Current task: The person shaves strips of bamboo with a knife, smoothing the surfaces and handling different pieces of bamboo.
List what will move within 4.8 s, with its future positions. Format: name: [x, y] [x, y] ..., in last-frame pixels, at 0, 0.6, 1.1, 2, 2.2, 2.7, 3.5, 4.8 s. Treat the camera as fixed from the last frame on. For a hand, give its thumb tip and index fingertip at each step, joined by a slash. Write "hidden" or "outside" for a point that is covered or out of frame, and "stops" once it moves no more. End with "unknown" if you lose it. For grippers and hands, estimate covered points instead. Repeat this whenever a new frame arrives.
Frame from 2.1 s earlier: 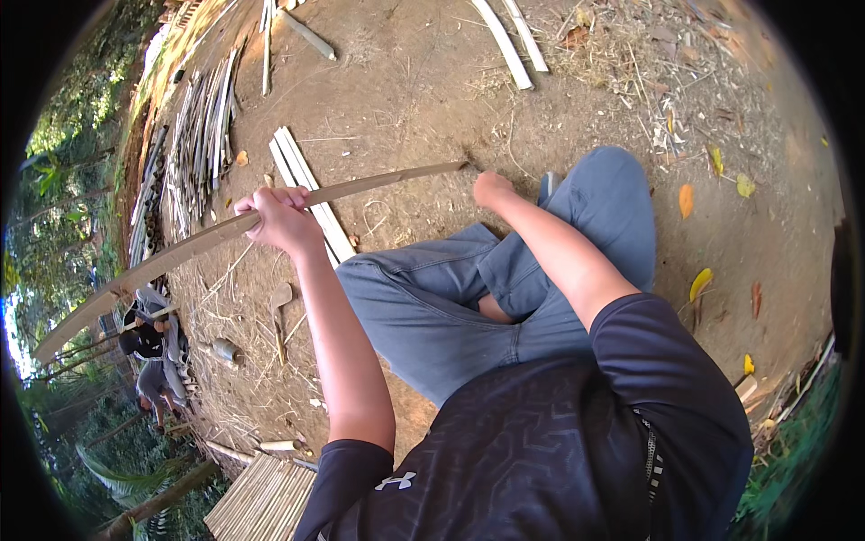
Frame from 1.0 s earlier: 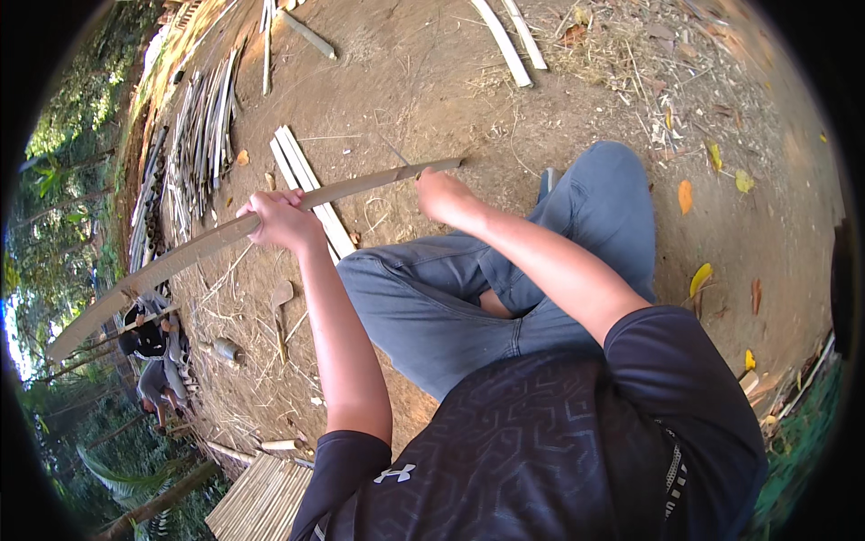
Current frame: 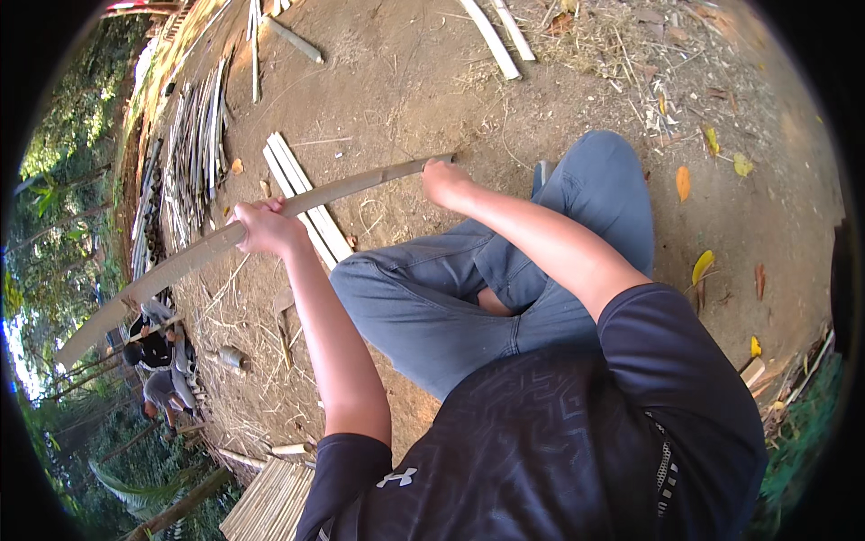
knife with yellow handle: [419, 162] [436, 169] [462, 160] [456, 162] [458, 163] [459, 164] [399, 172] [439, 162]
left hand: [248, 208]/[249, 222] [243, 204]/[242, 219] [252, 195]/[252, 212] [260, 185]/[251, 195] [254, 192]/[247, 204] [251, 196]/[244, 209] [249, 210]/[248, 226] [253, 190]/[249, 205]
right hand: [432, 185]/[432, 177] [446, 190]/[450, 184] [469, 182]/[472, 177] [456, 175]/[465, 177] [459, 183]/[463, 181] [463, 193]/[464, 192] [416, 187]/[430, 188] [451, 183]/[455, 181]

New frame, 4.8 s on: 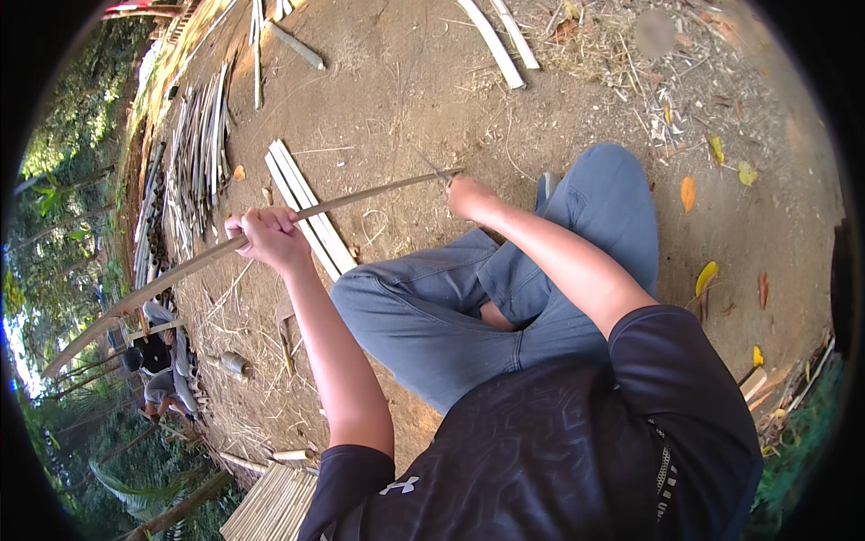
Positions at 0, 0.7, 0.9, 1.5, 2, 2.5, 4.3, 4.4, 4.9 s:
long bamboo strip with dark outer skin: [230, 246] [227, 251] [229, 256] [241, 263] [250, 280] [239, 266] [213, 245] [216, 243] [234, 260]
knife with yellow handle: [439, 173] [466, 165] [444, 178] [469, 176] [490, 175] [511, 125] [479, 149] [476, 149] [418, 174]
left hand: [252, 206]/[248, 221] [242, 215]/[246, 232] [248, 217]/[244, 232] [252, 226]/[258, 241] [257, 242]/[268, 253] [254, 225]/[265, 237] [217, 212]/[244, 221] [219, 211]/[245, 221] [239, 217]/[266, 243]
right hand: [452, 195]/[456, 192] [469, 193]/[472, 188] [459, 205]/[461, 202] [503, 169]/[508, 174] [498, 177]/[512, 187] [508, 147]/[520, 157] [485, 171]/[491, 183] [482, 172]/[489, 181] [436, 190]/[451, 188]

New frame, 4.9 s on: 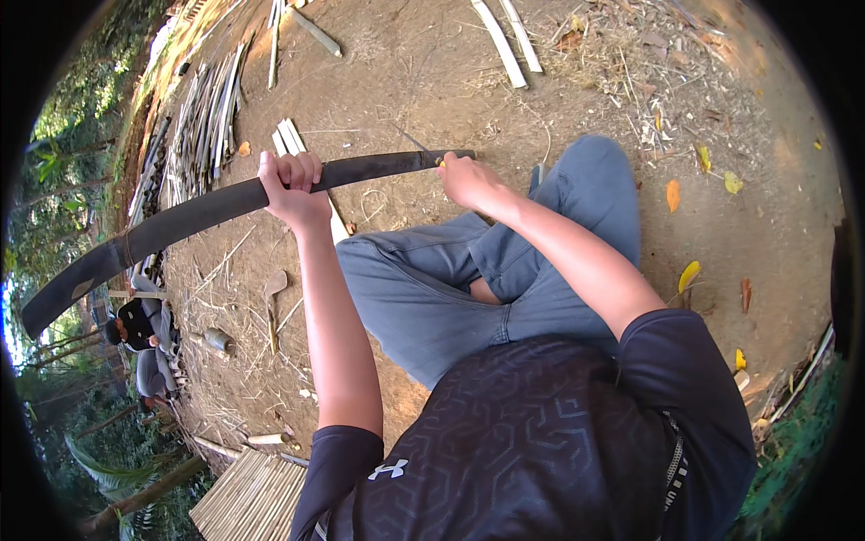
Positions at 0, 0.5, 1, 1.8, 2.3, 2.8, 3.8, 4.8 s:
long bamboo strip with dark outer skin: [250, 195] [240, 199] [243, 192] [238, 194] [238, 188] [237, 192] [239, 175] [243, 182]
knife with yellow handle: [426, 151] [423, 162] [447, 153] [410, 149] [419, 152] [431, 149] [478, 155] [433, 147]
left hand: [263, 155]/[283, 183] [256, 156]/[270, 185] [256, 158]/[269, 187] [254, 158]/[267, 187] [254, 151]/[267, 181] [254, 155]/[265, 185] [259, 144]/[267, 174] [262, 148]/[273, 180]
right hand: [442, 167]/[454, 168] [451, 180]/[451, 175] [459, 179]/[463, 174] [438, 169]/[441, 169] [438, 167]/[448, 167] [456, 175]/[457, 173] [483, 176]/[486, 173] [455, 162]/[461, 162]

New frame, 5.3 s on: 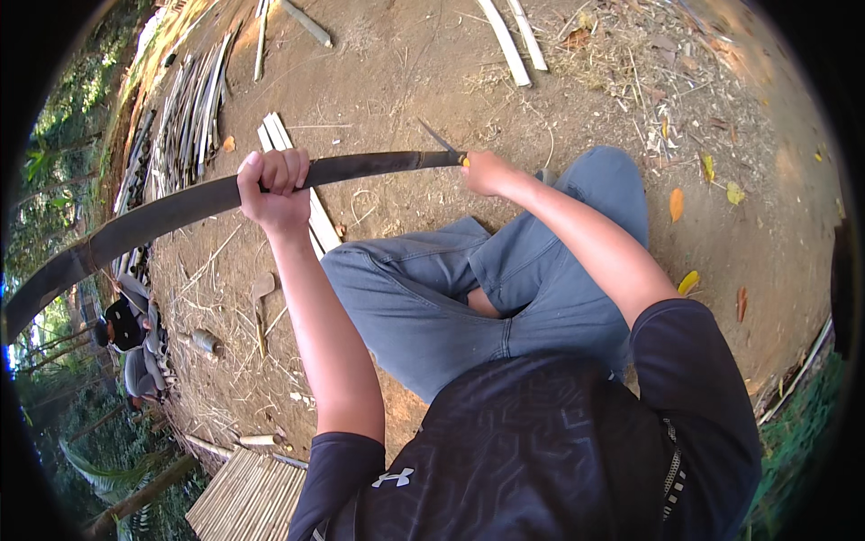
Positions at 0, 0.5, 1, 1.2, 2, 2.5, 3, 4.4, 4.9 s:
long bamboo strip with dark outer skin: [230, 192] [223, 200] [228, 191] [225, 196] [221, 234] [216, 228] [213, 242] [222, 229] [219, 231]
knife with yellow handle: [447, 146] [458, 150] [482, 159] [480, 161] [413, 164] [411, 164] [426, 162] [421, 156] [401, 163]
left hand: [251, 156]/[262, 191] [245, 167]/[258, 201] [247, 158]/[259, 193] [245, 161]/[257, 195] [237, 193]/[254, 222] [232, 194]/[246, 222] [226, 206]/[243, 231] [236, 193]/[253, 221] [234, 192]/[252, 220]
right hand: [458, 167]/[467, 165] [474, 178]/[476, 173] [491, 187]/[492, 182] [492, 187]/[496, 184] [442, 184]/[452, 180] [436, 190]/[446, 184] [452, 186]/[454, 180] [440, 173]/[452, 171] [426, 180]/[433, 175]

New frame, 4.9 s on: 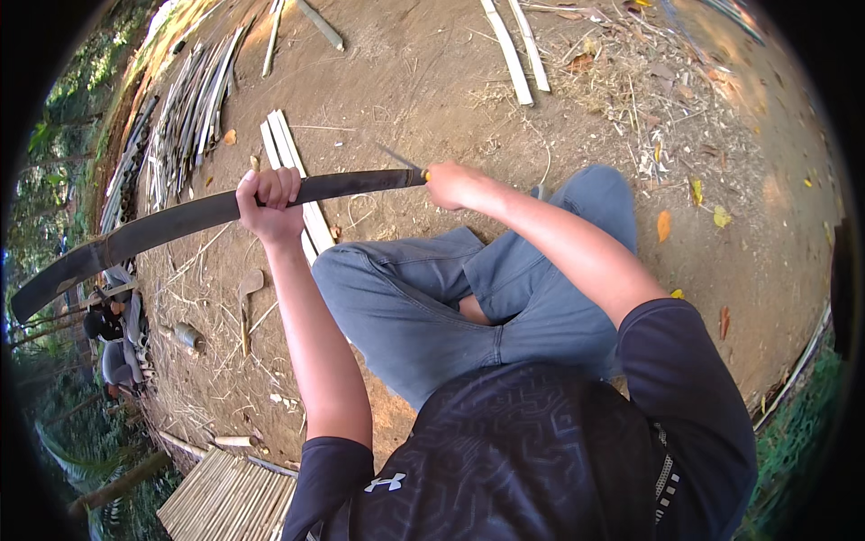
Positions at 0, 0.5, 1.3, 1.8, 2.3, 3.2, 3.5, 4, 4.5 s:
long bamboo strip with dark outer skin: [228, 206] [229, 210] [221, 216] [225, 193] [233, 186] [247, 174] [247, 171] [243, 180] [237, 177]
knife with yellow handle: [409, 165] [427, 165] [457, 172] [473, 170] [470, 153] [429, 161] [449, 161] [473, 179] [432, 174]
left hand: [250, 168]/[262, 199] [248, 178]/[258, 208] [238, 183]/[247, 211] [239, 169]/[249, 199] [251, 155]/[261, 187] [287, 135]/[291, 173] [283, 139]/[286, 177] [272, 143]/[277, 178] [249, 145]/[266, 166]
right hand: [433, 185]/[439, 181] [455, 192]/[453, 188] [461, 186]/[458, 184] [476, 190]/[480, 187] [476, 177]/[483, 173] [473, 189]/[467, 178] [482, 195]/[478, 186] [494, 204]/[495, 198] [448, 203]/[458, 195]

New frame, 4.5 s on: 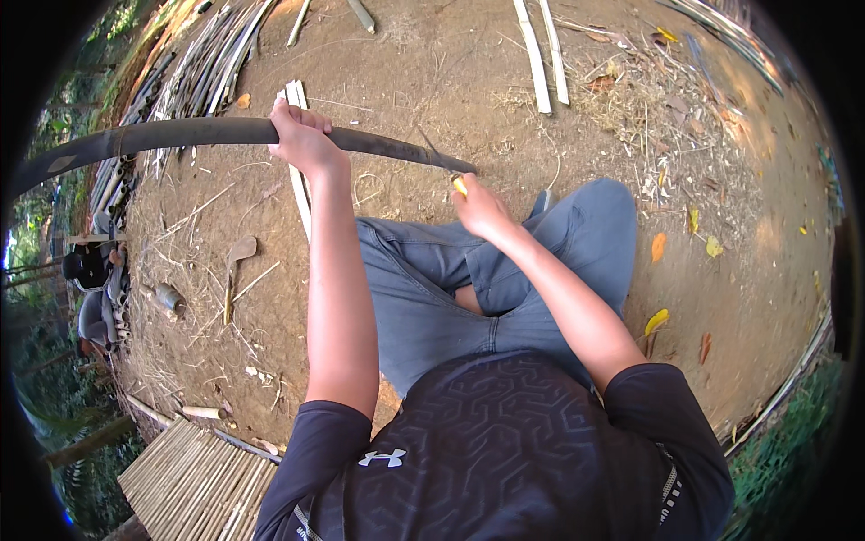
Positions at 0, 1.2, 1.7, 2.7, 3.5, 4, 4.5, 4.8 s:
long bamboo strip with dark outer skin: [259, 131] [246, 151] [256, 128] [265, 129] [261, 138] [267, 124] [266, 125] [264, 138]
knife with yellow handle: [445, 164] [420, 170] [430, 169] [444, 166] [432, 158] [483, 166] [471, 167] [441, 158]
left hand: [278, 101]/[291, 125] [257, 125]/[277, 137] [277, 94]/[290, 118] [283, 101]/[294, 126] [282, 105]/[293, 130] [234, 143]/[290, 117] [263, 128]/[304, 115] [270, 116]/[310, 127]
right hand: [456, 193]/[466, 187] [438, 192]/[438, 186] [452, 194]/[451, 182] [459, 192]/[459, 181] [453, 184]/[461, 175] [484, 185]/[487, 192] [474, 177]/[477, 185] [459, 175]/[463, 188]

